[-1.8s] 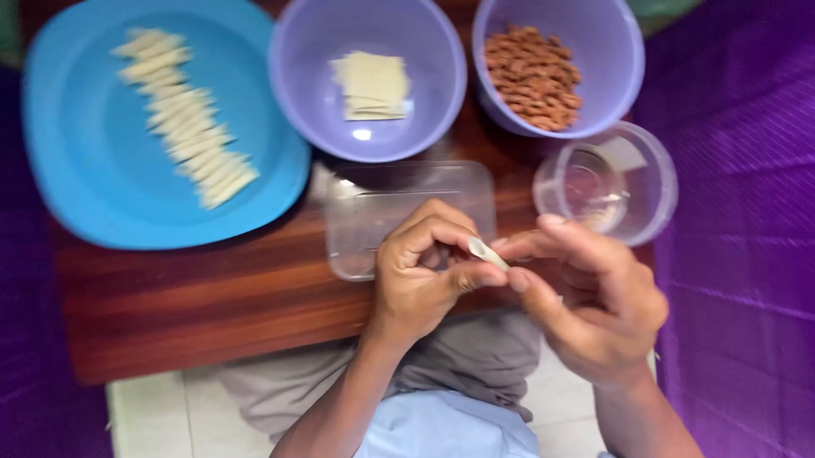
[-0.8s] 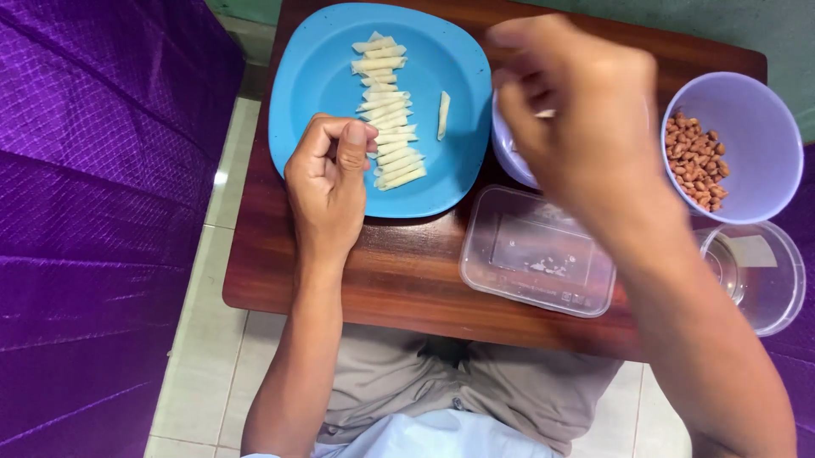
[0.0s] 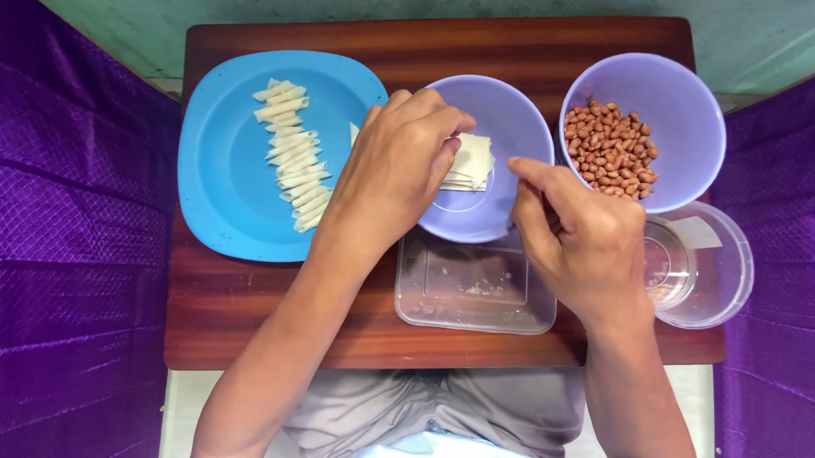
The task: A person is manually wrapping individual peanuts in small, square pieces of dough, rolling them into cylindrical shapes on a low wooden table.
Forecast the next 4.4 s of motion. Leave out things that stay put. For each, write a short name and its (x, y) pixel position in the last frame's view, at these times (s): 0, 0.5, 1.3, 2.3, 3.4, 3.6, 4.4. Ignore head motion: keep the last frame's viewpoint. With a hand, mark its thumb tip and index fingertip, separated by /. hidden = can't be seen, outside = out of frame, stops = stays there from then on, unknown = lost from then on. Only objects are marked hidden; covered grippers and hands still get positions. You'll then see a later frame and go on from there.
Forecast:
small dough wrapper: hidden hidden (519, 172) (503, 163) (451, 119) (439, 113) (549, 273)
left hand: (452, 145)/(468, 126) (441, 166)/(453, 169) (485, 165)/(489, 159) (480, 148)/(490, 121) (433, 109)/(445, 79) (422, 96)/(436, 68) (513, 277)/(533, 232)
right hand: (525, 190)/(519, 165) (557, 173)/(560, 130) (563, 176)/(579, 139) (510, 183)/(530, 142) (527, 177)/(546, 115) (512, 152)/(510, 88) (556, 288)/(580, 230)

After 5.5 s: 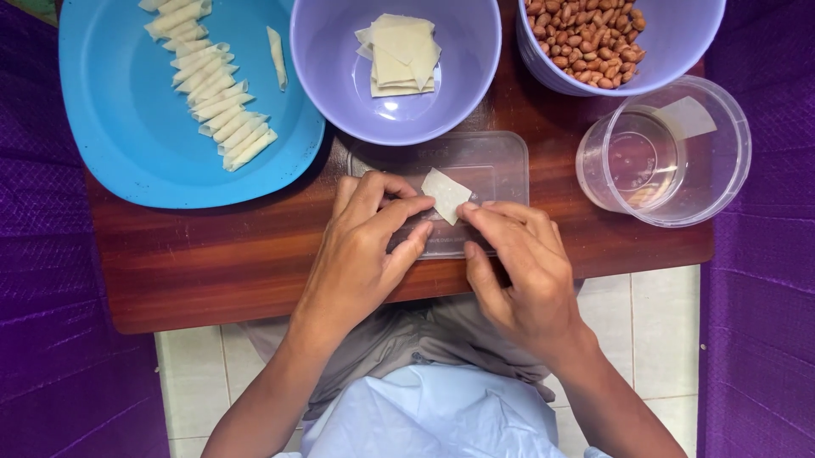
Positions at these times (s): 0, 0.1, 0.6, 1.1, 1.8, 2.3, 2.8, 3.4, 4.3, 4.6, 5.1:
small dough wrapper: (446, 195) (453, 220) (453, 220) (453, 220) (453, 220) (453, 220) (421, 197) stops
left hand: (427, 230)/(433, 203) (419, 223)/(423, 195) (405, 187)/(403, 155) (505, 134)/(511, 121) (510, 78)/(521, 59) (507, 88)/(524, 55) (417, 226)/(420, 210) (424, 234)/(426, 218) stops
right hand: (468, 251)/(468, 209) (483, 244)/(486, 203) (521, 238)/(516, 228) (660, 48)/(650, 10) (592, 71)/(580, 50) (590, 128)/(585, 87) (451, 230)/(439, 200) (442, 240)/(435, 218) (444, 242)/(431, 220) (443, 236)/(432, 212) (446, 237)/(431, 213)

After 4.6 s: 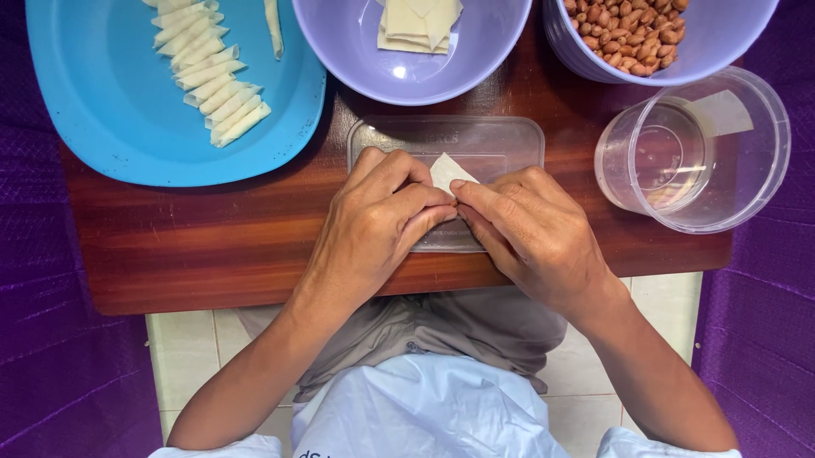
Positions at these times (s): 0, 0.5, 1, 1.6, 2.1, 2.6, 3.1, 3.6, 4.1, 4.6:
small dough wrapper: (450, 177) (452, 175) (457, 173) (462, 173) (443, 176) (442, 175) (442, 175) (439, 175) stops
left hand: (451, 210)/(448, 203) (449, 206)/(451, 198) (457, 209)/(459, 196) (458, 205)/(465, 189) (444, 211)/(444, 199) (447, 206)/(450, 196) (452, 205)/(449, 199) (452, 209)/(446, 193) (445, 204)/(440, 188) (441, 201)/(438, 187)
right hand: (467, 212)/(459, 187) (471, 213)/(458, 187) (477, 207)/(471, 187) (478, 216)/(469, 188) (464, 205)/(453, 171) (467, 200)/(461, 164) (468, 200)/(456, 167) (469, 198)/(441, 148) (466, 194)/(436, 156) (460, 195)/(438, 153)

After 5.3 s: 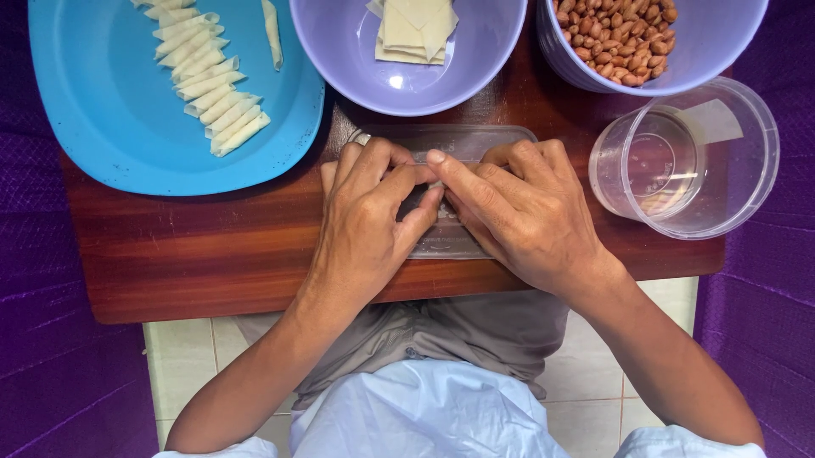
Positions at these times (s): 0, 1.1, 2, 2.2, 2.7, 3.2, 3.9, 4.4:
small dough wrapper: (434, 182) (437, 172) (483, 194) (501, 197) (607, 217) (617, 214) stops
left hand: (436, 194)/(435, 175) (432, 189)/(430, 164) (486, 218)/(491, 198) (495, 214)/(503, 197) (591, 227)/(595, 219) (599, 223)/(604, 216) stops
right hand: (453, 189)/(436, 151) (450, 180)/(438, 144) (483, 218)/(515, 205) (544, 224)/(585, 196) (729, 182)/(665, 168) (744, 182)/(675, 168) stops

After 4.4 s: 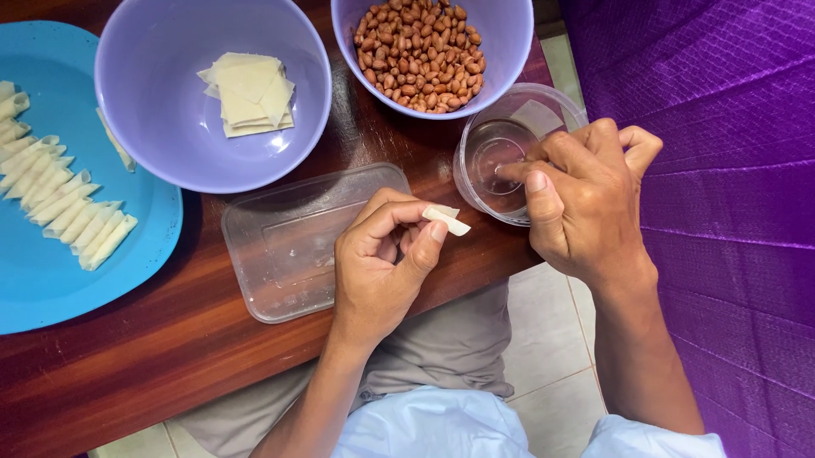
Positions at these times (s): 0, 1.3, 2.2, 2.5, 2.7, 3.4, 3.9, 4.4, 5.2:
small dough wrapper: (446, 220) (457, 225) (458, 228) (435, 236) (408, 256) (79, 241) (78, 191) stops
left hand: (443, 231)/(446, 221) (450, 235)/(453, 226) (458, 242)/(459, 234) (443, 253)/(436, 241) (415, 277)/(402, 264) (34, 373)/outside outside (186, 131)/(193, 113) (214, 291)/(220, 279)
right hand: (536, 164)/(499, 167) (509, 279)/(474, 228) (492, 258)/(497, 200) (465, 257)/(485, 225) (435, 270)/(449, 225) (84, 257)/outside (235, 119)/(143, 55) (280, 148)/(249, 114) (294, 225)/(267, 154)

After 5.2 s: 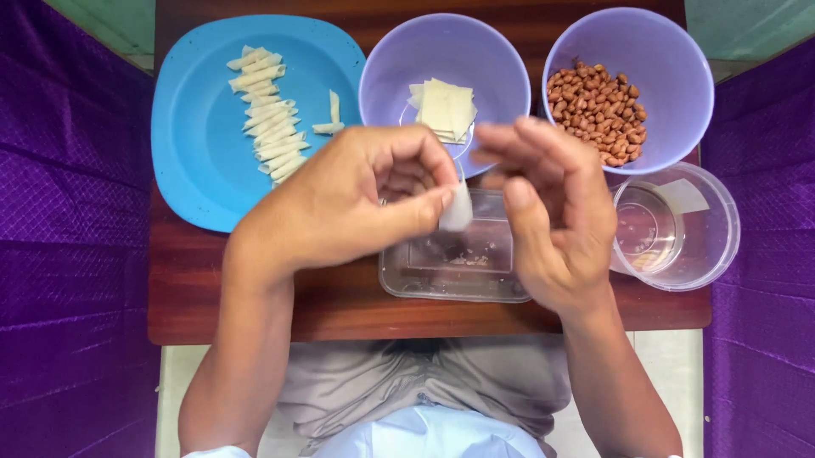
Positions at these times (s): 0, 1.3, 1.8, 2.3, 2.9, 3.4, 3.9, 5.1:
square dough wrapper: (456, 204) (460, 232) (453, 245) stops
left hand: (441, 211)/(450, 204) (446, 277)/(453, 226) (444, 184)/(459, 167) (509, 165)/(518, 144) (538, 169)/(552, 128) (541, 171)/(557, 125) (545, 175)/(558, 132) (447, 226)/(455, 212)
right hand: (504, 187)/(523, 126) (496, 284)/(517, 283) (602, 116)/(594, 79) (592, 114)/(572, 78) (595, 110)/(581, 82) (661, 101)/(636, 76) (622, 127)/(614, 103) (476, 256)/(478, 249)

